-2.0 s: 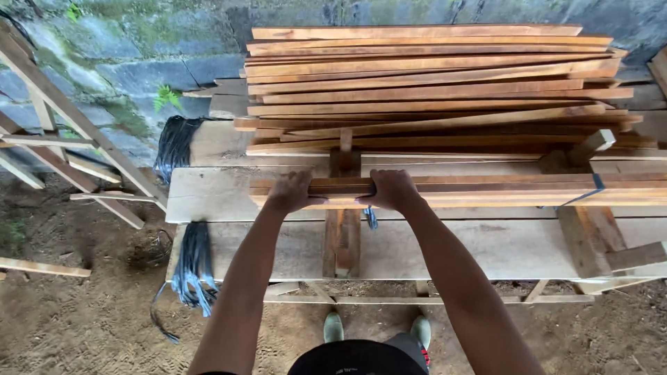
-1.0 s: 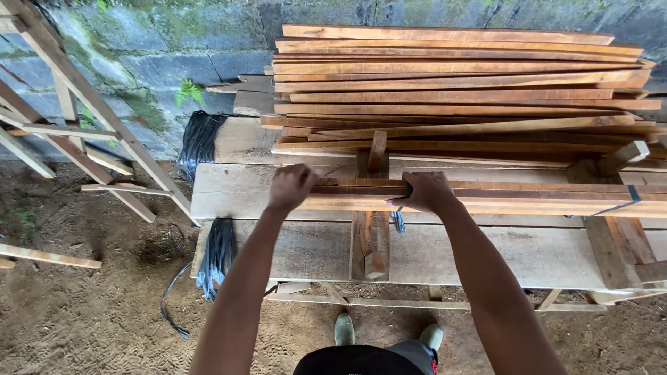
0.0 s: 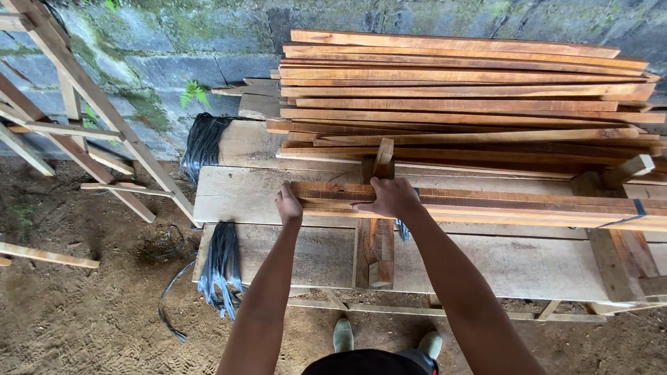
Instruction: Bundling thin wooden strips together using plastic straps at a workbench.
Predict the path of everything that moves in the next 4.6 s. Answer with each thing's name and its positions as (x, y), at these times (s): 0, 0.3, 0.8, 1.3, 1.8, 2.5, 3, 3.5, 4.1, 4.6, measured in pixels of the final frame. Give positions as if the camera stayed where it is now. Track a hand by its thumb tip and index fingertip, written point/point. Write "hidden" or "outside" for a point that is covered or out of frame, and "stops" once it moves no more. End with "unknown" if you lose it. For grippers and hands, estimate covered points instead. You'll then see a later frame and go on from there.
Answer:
strapped bundle of wooden strips: (536, 208) (539, 208) (548, 208) (549, 206) (548, 205) (543, 206) (530, 204) stops
left hand: (290, 191)/(289, 185) (328, 183)/(322, 183) (360, 203)/(340, 181) (395, 206)/(387, 187) (402, 211)/(390, 188) (418, 213)/(409, 187) (460, 216)/(442, 186) (472, 213)/(458, 189) stops
right hand: (356, 209)/(375, 184) (358, 210)/(377, 184) (426, 212)/(439, 194) (430, 212)/(443, 195) (429, 209)/(441, 195) (510, 214)/(519, 198) (507, 214)/(518, 198) (510, 215)/(518, 198) (509, 214)/(518, 197) (556, 217)/(563, 201)

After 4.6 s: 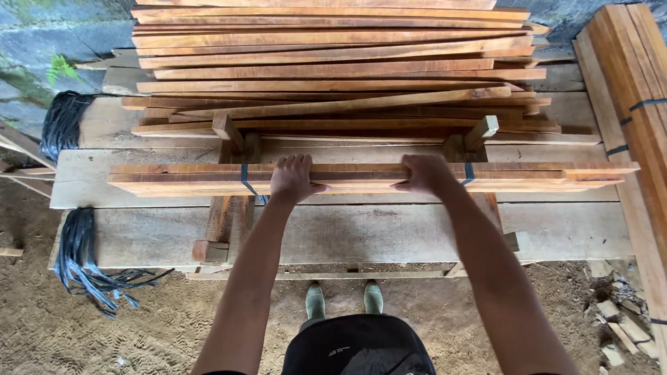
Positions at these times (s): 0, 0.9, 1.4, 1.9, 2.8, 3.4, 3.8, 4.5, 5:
strapped bundle of wooden strips: (370, 178) (374, 178) (373, 185) (371, 196) (366, 177) (369, 177) (369, 177) (368, 177) (373, 175)
left hand: (322, 191)/(305, 168) (323, 190)/(305, 169) (323, 196)/(303, 169) (326, 205)/(307, 177) (322, 187)/(313, 165) (322, 199)/(312, 169) (318, 203)/(299, 170) (284, 197)/(298, 167) (283, 184)/(287, 174)
right hand: (397, 189)/(408, 171) (407, 190)/(421, 170) (407, 198)/(423, 178) (409, 205)/(422, 186) (390, 182)/(408, 159) (399, 195)/(404, 167) (410, 208)/(418, 166) (424, 196)/(418, 169) (436, 184)/(435, 171)

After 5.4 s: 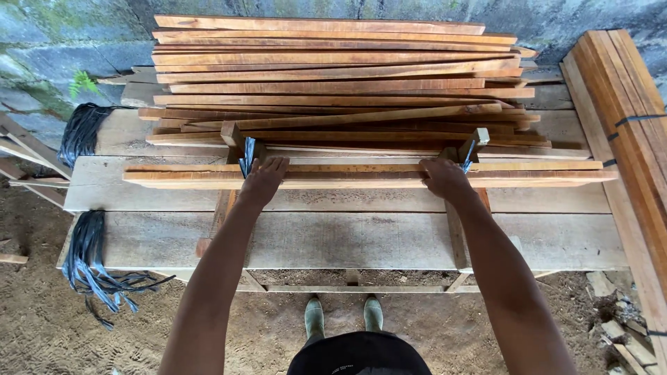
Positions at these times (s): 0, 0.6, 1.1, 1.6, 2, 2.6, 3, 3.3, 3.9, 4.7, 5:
strapped bundle of wooden strips: (368, 176) (370, 174) (378, 178) (375, 175) (374, 173) (372, 175) (371, 175) (374, 176) (374, 176) (373, 197) (373, 203)
left hand: (278, 183)/(287, 159) (303, 183)/(284, 157) (339, 186)/(343, 160) (304, 182)/(286, 164) (307, 182)/(286, 162) (306, 182)/(286, 164) (306, 183)/(286, 164) (291, 186)/(285, 164) (292, 187)/(293, 161) (286, 203)/(290, 183) (285, 213)/(290, 181)
right hand: (424, 181)/(421, 163) (399, 188)/(407, 167) (366, 186)/(369, 165) (403, 188)/(421, 168) (401, 187)/(421, 167) (403, 188)/(421, 168) (402, 188)/(421, 167) (402, 189)/(421, 169) (403, 188)/(414, 163) (405, 207)/(420, 191) (405, 214)/(415, 189)

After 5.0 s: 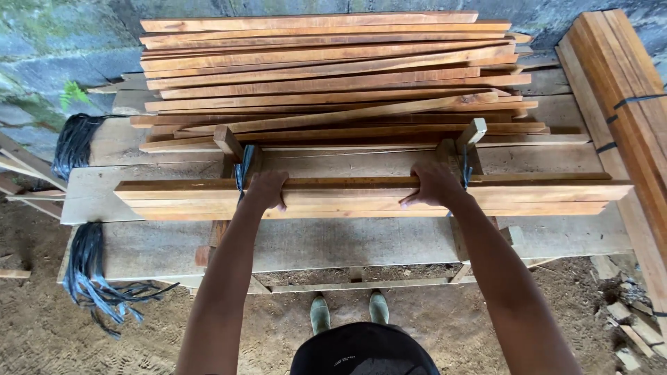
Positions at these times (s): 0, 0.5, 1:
strapped bundle of wooden strips: (372, 197) (365, 179) (363, 178)
left hand: (284, 211)/(287, 179) (298, 200)/(289, 175) (299, 196)/(288, 174)
right hand: (405, 206)/(414, 180) (391, 202)/(406, 169) (388, 195)/(403, 165)

